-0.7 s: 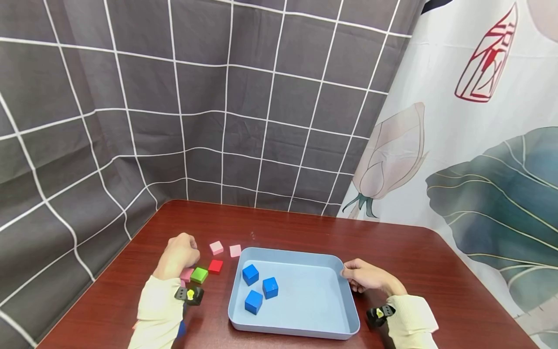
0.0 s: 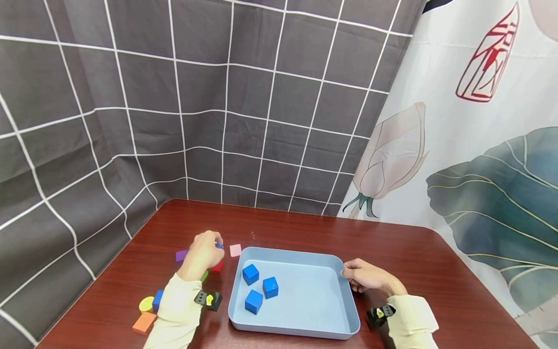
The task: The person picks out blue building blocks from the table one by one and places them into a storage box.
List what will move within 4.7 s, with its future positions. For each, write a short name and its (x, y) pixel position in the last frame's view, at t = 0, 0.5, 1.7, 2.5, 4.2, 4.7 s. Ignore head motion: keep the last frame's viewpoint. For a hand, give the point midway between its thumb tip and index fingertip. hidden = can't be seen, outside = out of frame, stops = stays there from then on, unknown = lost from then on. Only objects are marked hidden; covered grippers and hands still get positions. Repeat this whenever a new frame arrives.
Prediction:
blue cube block: (219, 246) (231, 245) (254, 259) (267, 265) (295, 299) (296, 304)
left hand: (224, 251) (237, 245) (261, 262) (274, 268) (300, 303) (299, 310)

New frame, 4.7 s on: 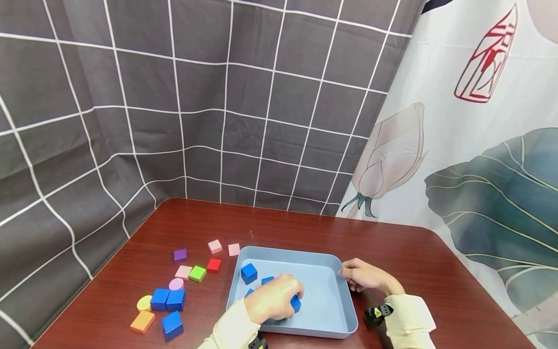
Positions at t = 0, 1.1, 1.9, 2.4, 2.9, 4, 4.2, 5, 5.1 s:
blue cube block: (176, 301) (176, 301) hidden hidden (187, 287) hidden hidden (205, 274) (213, 266)
left hand: (297, 310) (271, 267) (200, 283) unknown

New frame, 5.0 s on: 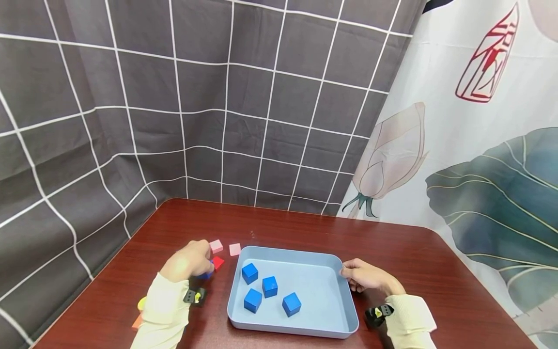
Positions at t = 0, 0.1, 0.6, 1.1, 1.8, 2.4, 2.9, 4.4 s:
blue cube block: (206, 273) (214, 266) (236, 257) (251, 265) (269, 279) (275, 286) (275, 293) (272, 307)
left hand: (212, 270) (218, 266) (244, 261) (259, 268) (277, 283) (281, 289) (281, 299) (280, 312)

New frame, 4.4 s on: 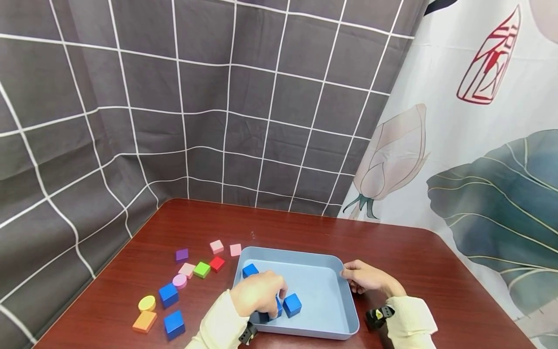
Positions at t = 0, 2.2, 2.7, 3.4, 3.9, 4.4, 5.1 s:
blue cube block: (168, 295) hidden hidden (176, 280) (194, 265) (223, 255) (245, 257)

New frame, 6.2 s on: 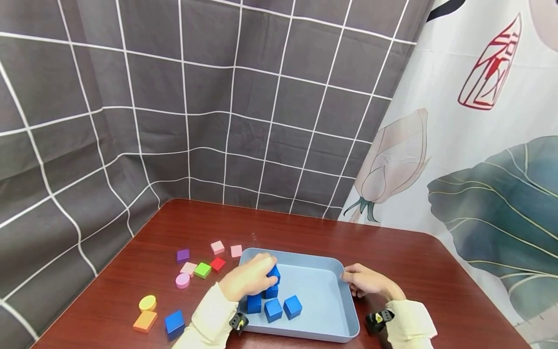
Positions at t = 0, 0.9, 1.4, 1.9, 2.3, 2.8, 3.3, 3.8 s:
blue cube block: (293, 307) (293, 307) (296, 314) (297, 320) stops
blue cube block: (273, 274) (287, 290) (292, 296) (289, 305) stops
left hand: (280, 275) (294, 291) (296, 298) (291, 308) (293, 308) (291, 308) (291, 301) (272, 300)

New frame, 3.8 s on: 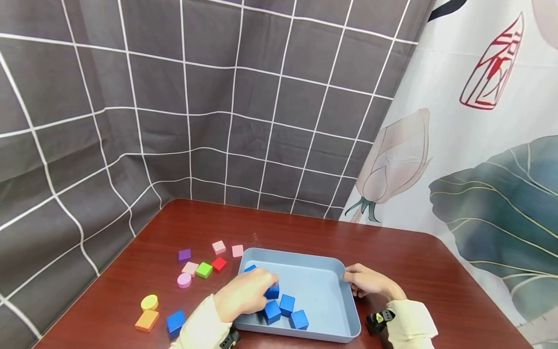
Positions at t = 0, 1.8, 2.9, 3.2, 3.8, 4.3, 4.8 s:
blue cube block: (176, 323) (174, 321) (232, 269) (249, 266) (266, 263) (268, 264) (288, 280)
left hand: (273, 300) (187, 318) (239, 274) (257, 269) (273, 266) (276, 268) (295, 286)

